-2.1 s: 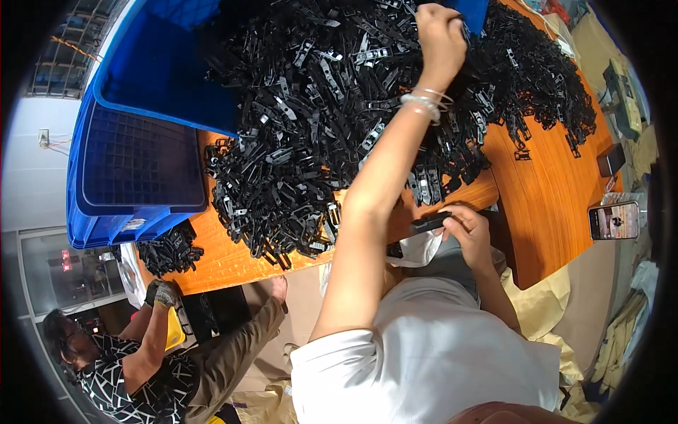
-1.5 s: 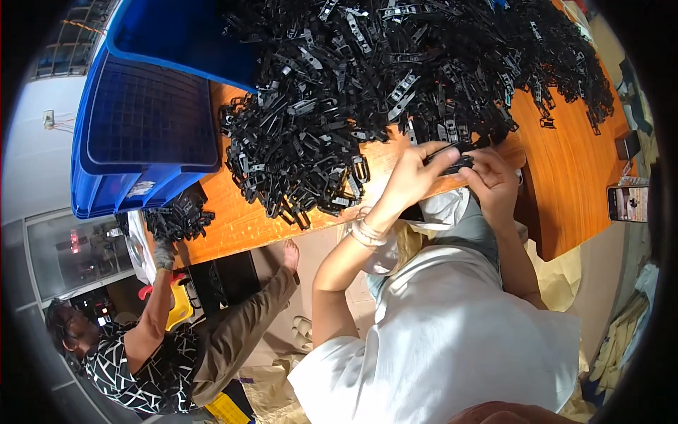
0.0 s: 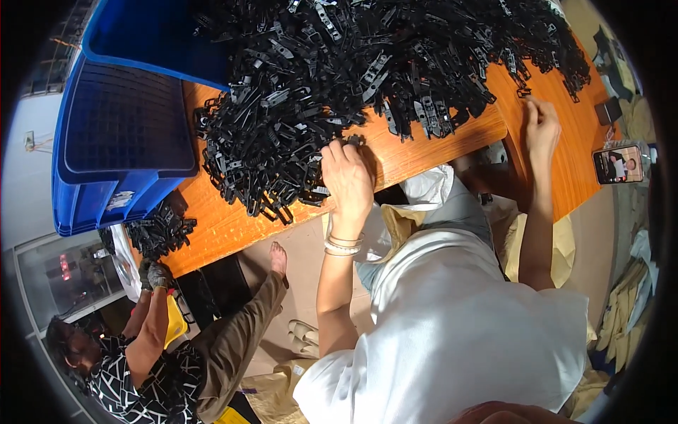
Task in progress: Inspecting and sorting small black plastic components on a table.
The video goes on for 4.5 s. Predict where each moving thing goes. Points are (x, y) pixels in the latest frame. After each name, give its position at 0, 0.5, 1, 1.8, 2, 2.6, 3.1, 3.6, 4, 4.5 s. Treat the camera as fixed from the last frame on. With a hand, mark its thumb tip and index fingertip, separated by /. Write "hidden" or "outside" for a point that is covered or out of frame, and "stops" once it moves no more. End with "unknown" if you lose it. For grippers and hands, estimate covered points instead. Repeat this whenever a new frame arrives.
black plastic latch frame: hidden (395, 157) (396, 162) (412, 175) (404, 168) (441, 141) (420, 133) (407, 149) (395, 150) (412, 160)
small black clip insert: (523, 92) (439, 145) (421, 161) (409, 172) hidden hidden hidden hidden hidden hidden
left hand: (355, 157)/(352, 153) (383, 153)/(390, 137) (380, 158)/(397, 143) (395, 168)/(414, 153) (393, 162)/(406, 151) (375, 92)/(373, 90) (392, 127)/(401, 125) (413, 151)/(415, 149) (405, 154)/(407, 163) (236, 67)/(237, 64)
right hand: (527, 103)/(528, 98) (461, 142)/(454, 139) (438, 159)/(434, 158) (432, 175)/(424, 171) (425, 176)/(415, 167) (453, 149)/(452, 138) (437, 132)/(434, 125) (427, 151)/(427, 145) (418, 153)/(412, 141) (429, 156)/(422, 150)

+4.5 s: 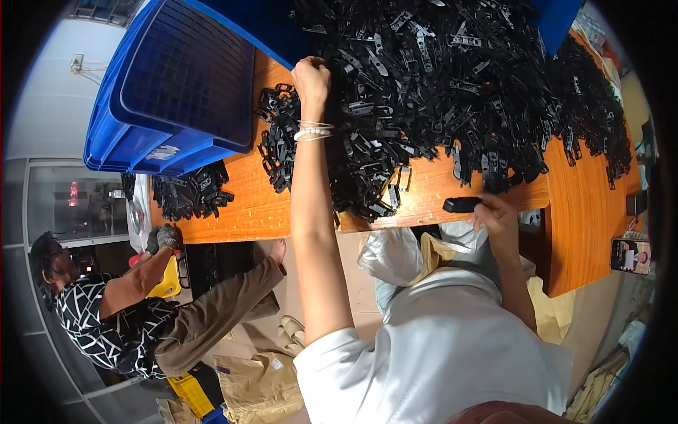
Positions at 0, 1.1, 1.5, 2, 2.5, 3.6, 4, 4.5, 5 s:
black plastic latch frame: (462, 205) (458, 189) (448, 172) (445, 199) (442, 209) hidden hidden hidden hidden
black plastic cover strip: hidden (371, 71) (435, 156) (441, 185) (440, 201) hidden hidden hidden hidden
black plastic latch frame: hidden hidden hidden hidden hidden (404, 142) (444, 179) (464, 205) (497, 208)
small black clip insert: hidden hidden hidden hidden hidden (573, 154) (568, 182) (470, 204) hidden
left hand: (320, 63)/(321, 61) (368, 82)/(362, 73) (416, 176)/(427, 146) (432, 213)/(433, 183) (437, 223)/(435, 195) (408, 150)/(402, 151) (443, 189)/(441, 162) (466, 216)/(465, 194) (455, 194)/(456, 188)
right hand: (478, 206)/(472, 198) (477, 191)/(472, 182) (470, 179)/(466, 163) (465, 206)/(464, 187) (463, 211)/(458, 189) (568, 150)/(574, 148) (564, 181)/(573, 177) (481, 216)/(481, 208) (501, 217)/(501, 213)

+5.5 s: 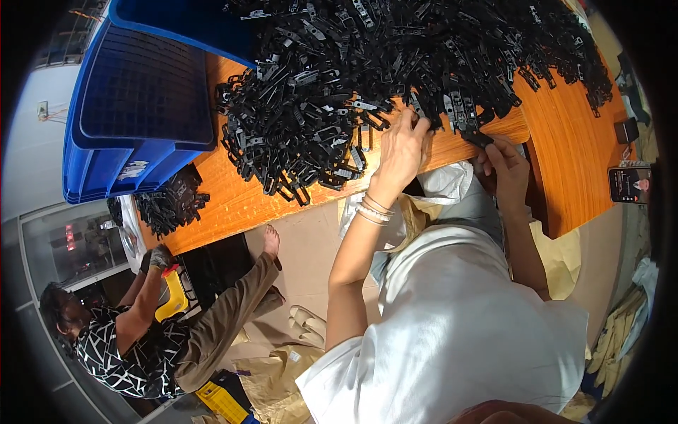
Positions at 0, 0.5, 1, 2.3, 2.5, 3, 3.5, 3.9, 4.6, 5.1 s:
black plastic latch frame: (477, 138) (466, 143) (439, 150) (437, 135) (436, 146) (430, 153) (427, 150) (405, 153) (409, 169) (428, 175)
black plastic lever piece: (416, 106) (411, 115) (427, 144) hidden hidden hidden hidden hidden hidden hidden
black plastic cover strip: hidden hidden hidden hidden hidden hidden (304, 77) (384, 139) (403, 153) hidden
left hand: (427, 133)/(426, 121) (405, 136)/(403, 135) (409, 135)/(423, 157) (342, 92)/(342, 88) (293, 67)/(290, 65) (306, 70)/(290, 71) (294, 86)/(307, 85) (389, 137)/(385, 148) (410, 178)/(400, 150) (404, 161)/(401, 148)
right hand: (489, 147)/(483, 142) (478, 150)/(473, 151) (456, 154)/(454, 156) (455, 139)/(446, 132) (453, 144)/(446, 139) (448, 149)/(441, 149) (447, 144)/(438, 138) (430, 148)/(420, 133) (431, 164)/(420, 148) (449, 176)/(442, 163)

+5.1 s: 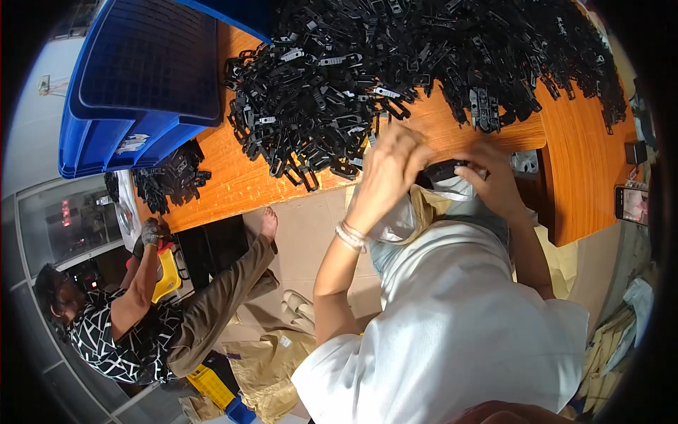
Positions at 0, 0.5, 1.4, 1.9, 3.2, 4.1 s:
black plastic latch frame: hidden (398, 106) (436, 136) (434, 144) (433, 153) (444, 127)
small black clip insert: hidden hidden hidden (554, 94) (561, 96) (448, 116)
left hand: (421, 153)/(419, 140) (399, 120)/(397, 113) (438, 147)/(439, 126) (436, 153)/(436, 134) (436, 160)/(436, 144) (448, 144)/(443, 121)
right hand: (464, 173)/(459, 159) (522, 134)/(521, 129) (559, 99)/(563, 101) (562, 95)/(562, 88) (565, 101)/(563, 88) (447, 105)/(444, 105)

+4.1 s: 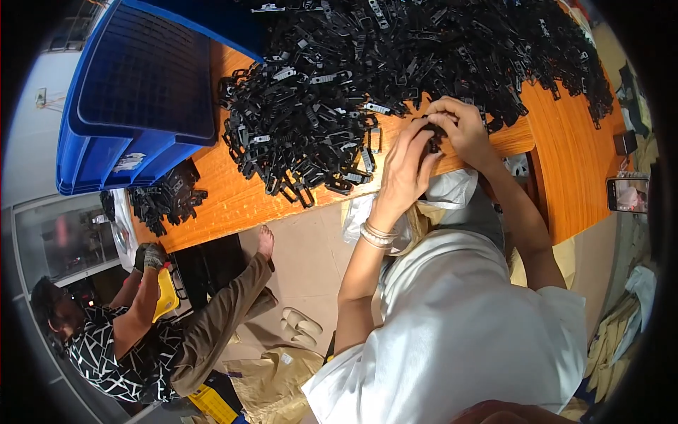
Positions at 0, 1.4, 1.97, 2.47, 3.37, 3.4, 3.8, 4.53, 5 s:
black plastic latch frame: (433, 138) (418, 170) (421, 172) (419, 156) (427, 144) (427, 144) (412, 151) (443, 143) (440, 155)
small black clip insert: (436, 127) (417, 165) (423, 168) hidden hidden hidden hidden hidden hidden
left hand: (437, 154)/(432, 132) (402, 150)/(423, 148) (402, 156)/(426, 154) (408, 152)/(414, 136) (384, 134)/(393, 145) (389, 136)/(400, 151) (420, 148)/(422, 161) (322, 82)/(327, 80) (274, 45)/(274, 44)
right hand: (435, 116)/(432, 116) (419, 160)/(415, 154) (425, 158)/(411, 158) (434, 179)/(432, 167) (446, 147)/(442, 145) (446, 147)/(441, 145) (439, 154)/(435, 148) (464, 137)/(455, 131) (458, 148)/(449, 142)

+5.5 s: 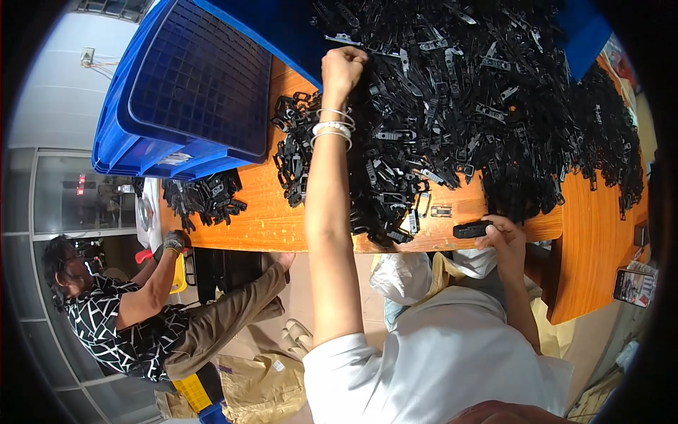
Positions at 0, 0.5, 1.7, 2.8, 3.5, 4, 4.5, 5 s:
black plastic latch frame: (472, 229) (474, 230) (458, 227) hidden hidden hidden hidden hidden
small black clip insert: (441, 211) (441, 211) hidden (446, 209) (455, 228) hidden hidden hidden
black plastic latch frame: hidden hidden hidden (428, 197) (448, 225) (466, 236) (497, 217) (496, 211)
left hand: (362, 57)/(363, 56) (380, 48)/(373, 44) (451, 240)/(452, 206) (427, 213)/(425, 204) (446, 236)/(442, 214) (466, 241)/(467, 220) (462, 153)/(453, 153) (465, 154)/(455, 155)
right hand: (490, 228)/(484, 220) (491, 229)/(486, 219) (478, 231)/(479, 209) (455, 228)/(455, 219) (470, 231)/(468, 224) (473, 241)/(468, 234) (511, 218)/(507, 212) (509, 218)/(504, 215)

